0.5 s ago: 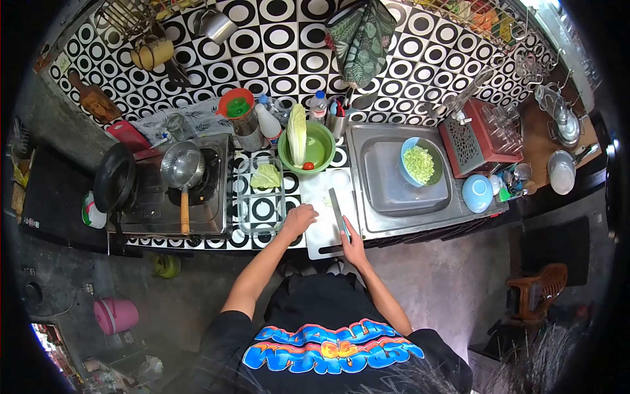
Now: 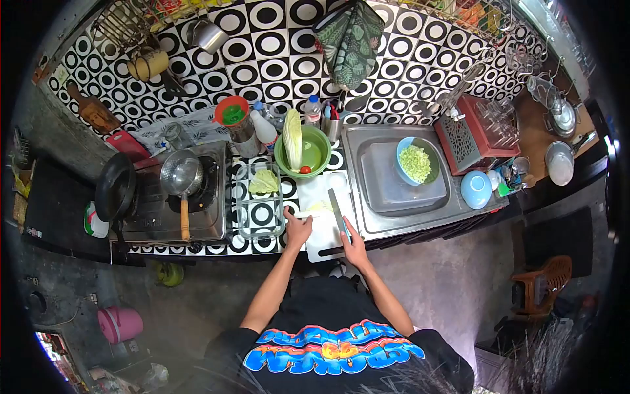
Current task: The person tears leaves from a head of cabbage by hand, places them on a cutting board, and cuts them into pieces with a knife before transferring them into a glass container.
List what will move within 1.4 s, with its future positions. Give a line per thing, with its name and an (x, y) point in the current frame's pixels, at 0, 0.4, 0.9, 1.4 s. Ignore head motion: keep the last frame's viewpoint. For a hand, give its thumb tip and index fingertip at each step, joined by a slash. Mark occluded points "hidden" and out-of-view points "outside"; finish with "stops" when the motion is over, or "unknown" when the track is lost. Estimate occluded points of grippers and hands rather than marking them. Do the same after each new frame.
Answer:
kitchen knife with blue handle: (339, 215) (338, 219) (336, 218) (317, 218)
left hand: (309, 219)/(289, 209) (311, 219)/(311, 208) (311, 211)/(303, 206) (314, 220)/(309, 204)
right hand: (343, 233)/(345, 217) (343, 236)/(344, 219) (341, 237)/(342, 220) (325, 234)/(322, 216)

